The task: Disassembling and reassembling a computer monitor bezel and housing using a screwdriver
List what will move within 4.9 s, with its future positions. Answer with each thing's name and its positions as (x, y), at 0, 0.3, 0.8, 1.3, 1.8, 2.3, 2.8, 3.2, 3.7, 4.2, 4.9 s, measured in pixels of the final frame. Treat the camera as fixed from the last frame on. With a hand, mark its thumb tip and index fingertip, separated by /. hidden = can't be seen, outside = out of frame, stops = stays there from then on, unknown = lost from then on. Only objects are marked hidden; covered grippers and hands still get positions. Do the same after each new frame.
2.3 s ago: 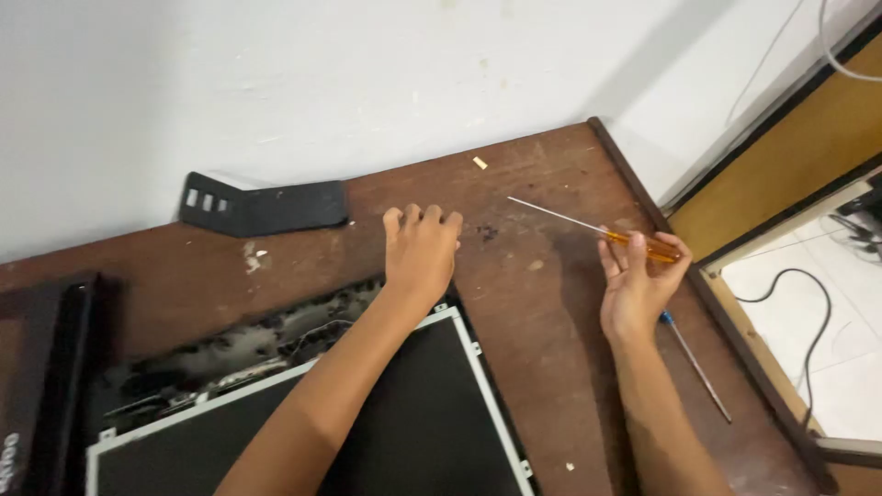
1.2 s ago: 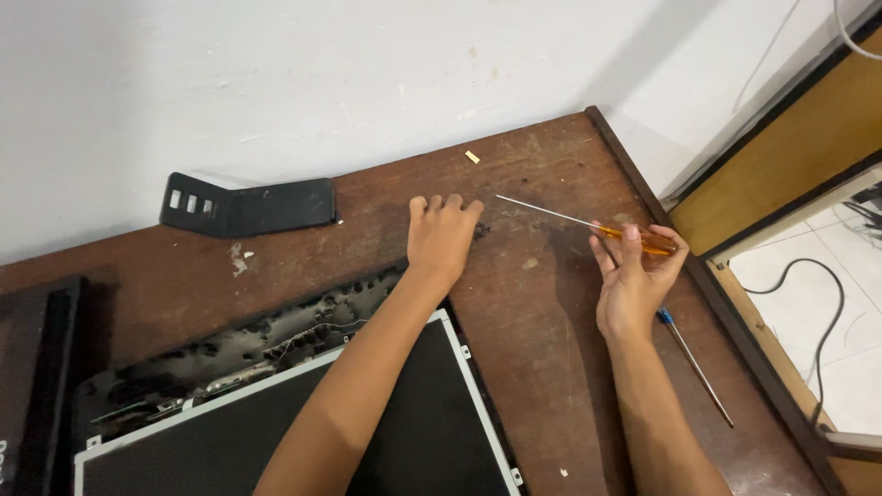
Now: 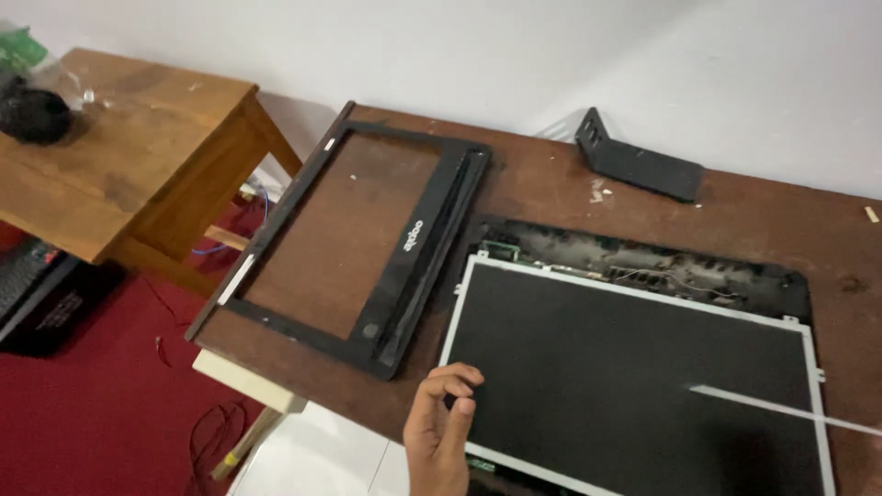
orange-handled screwdriver: (827, 419) (743, 433) (689, 432) (694, 439) (669, 455) (622, 444) (577, 426) (519, 421) (474, 405) stops
left hand: (462, 392)/(468, 394) (457, 409)/(466, 415) (461, 429)/(468, 433) (466, 437)/(471, 451) (456, 440)/(460, 453) (435, 447)/(445, 457) (438, 447)/(433, 441) (446, 446)/(437, 434) (441, 440)/(431, 430) stops
right hand: outside/(879, 372) (837, 456)/(813, 397) (731, 427)/(770, 370) (737, 433)/(779, 378) (701, 442)/(752, 414) (641, 450)/(679, 398) (579, 438)/(634, 385) (521, 439)/(547, 365) (477, 424)/(479, 351) (465, 429)/(465, 362) (471, 426)/(470, 358)

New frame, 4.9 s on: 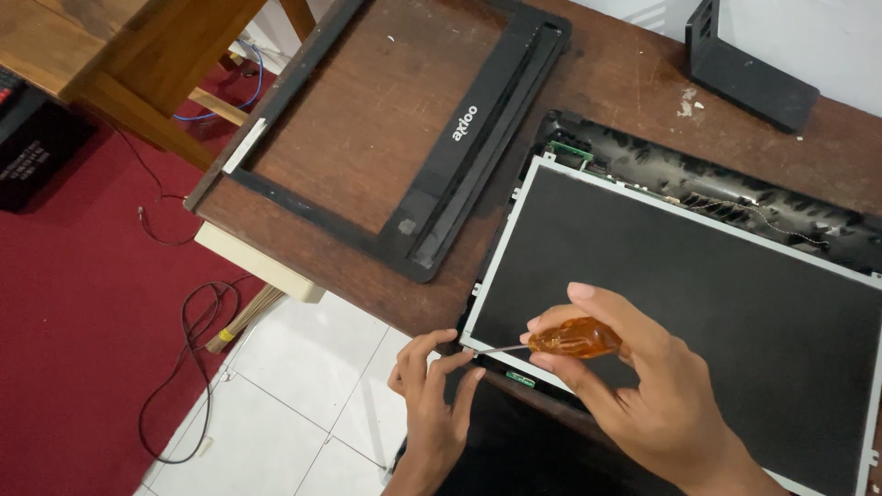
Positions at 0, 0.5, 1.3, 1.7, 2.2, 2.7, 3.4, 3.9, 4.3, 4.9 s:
orange-handled screwdriver: (551, 342) (529, 363) (521, 380) (491, 400) (486, 408) (490, 406) (466, 434) (483, 443) (511, 407) (510, 405)
left hand: (477, 364)/(472, 356) (477, 364)/(470, 355) (491, 377)/(456, 329) (490, 374)/(457, 326) (490, 372)/(456, 326) (484, 376)/(452, 332) (473, 379)/(445, 333) (486, 384)/(449, 348) (489, 380)/(457, 344) (493, 390)/(459, 342)
right hand: (548, 363)/(563, 289) (521, 389)/(526, 325) (527, 400)/(515, 349) (472, 409)/(506, 421) (491, 429)/(510, 428) (511, 418)/(522, 403) (508, 455)/(466, 406) (513, 478)/(471, 415) (459, 405)/(490, 397) (488, 406)/(513, 381)

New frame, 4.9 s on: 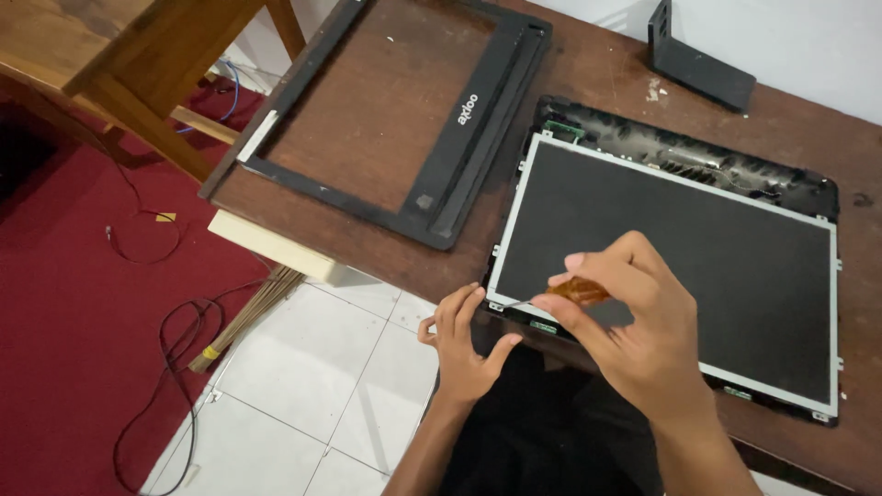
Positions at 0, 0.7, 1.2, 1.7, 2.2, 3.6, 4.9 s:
orange-handled screwdriver: (565, 291) (550, 279) (555, 294) (556, 299) (558, 313) (555, 287) (568, 292)
right hand: (542, 302)/(570, 264) (531, 288)/(546, 239) (533, 306)/(561, 258) (536, 308)/(559, 274) (531, 328)/(563, 297) (550, 300)/(551, 239) (550, 318)/(570, 250)

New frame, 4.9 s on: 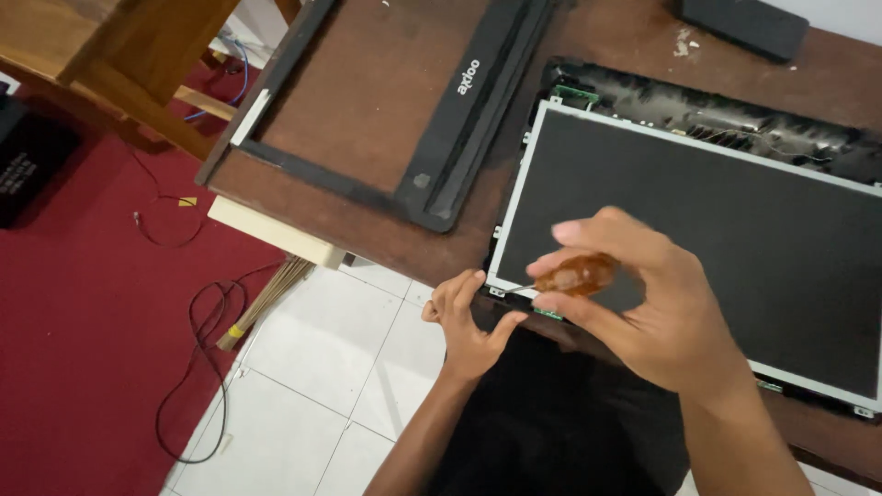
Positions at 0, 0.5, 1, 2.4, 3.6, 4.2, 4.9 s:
orange-handled screwdriver: (558, 278) (541, 271) (568, 250) (552, 254) (558, 266) (569, 267) (541, 267)
right hand: (540, 305)/(558, 232) (541, 293)/(532, 217) (556, 273)/(576, 187) (522, 271)/(551, 222) (537, 287)/(549, 230) (547, 293)/(557, 216) (536, 285)/(525, 223)

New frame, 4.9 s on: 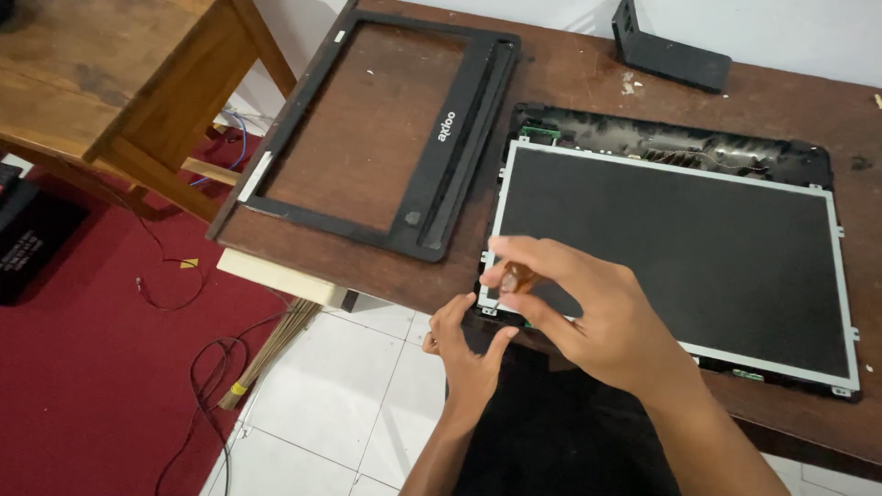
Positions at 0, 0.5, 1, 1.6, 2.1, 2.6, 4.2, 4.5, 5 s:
orange-handled screwdriver: (511, 281) (503, 273) (514, 278) (546, 301) outside outside outside outside outside
left hand: (512, 328)/(473, 298) (512, 326)/(472, 297) (514, 326)/(474, 296) (510, 325)/(471, 294) (506, 326)/(470, 295) (587, 269)/(575, 252) (857, 142)/(862, 139) (870, 131)/(855, 131) (771, 292)/(770, 305)
right hand: (509, 298)/(493, 244) (505, 293)/(489, 239) (508, 295)/(509, 249) (537, 317)/(545, 282) outside outside outside outside unknown

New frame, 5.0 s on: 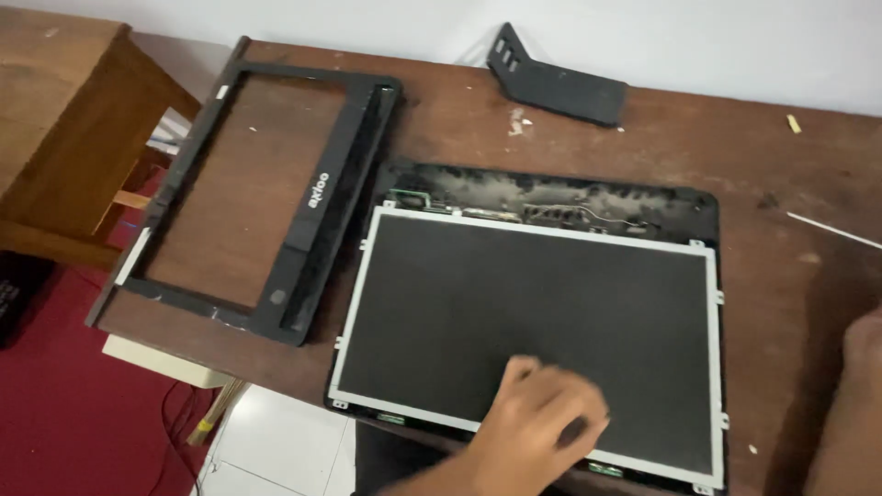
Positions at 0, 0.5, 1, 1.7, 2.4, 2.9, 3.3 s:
orange-handled screwdriver: outside (865, 257) outside outside outside outside outside
left hand: (598, 408)/(594, 425) (524, 429)/(519, 435) (540, 438)/(532, 457) (734, 282)/(736, 279) (763, 201)/(784, 192) (753, 208)/(772, 195) (789, 201)/(820, 175)

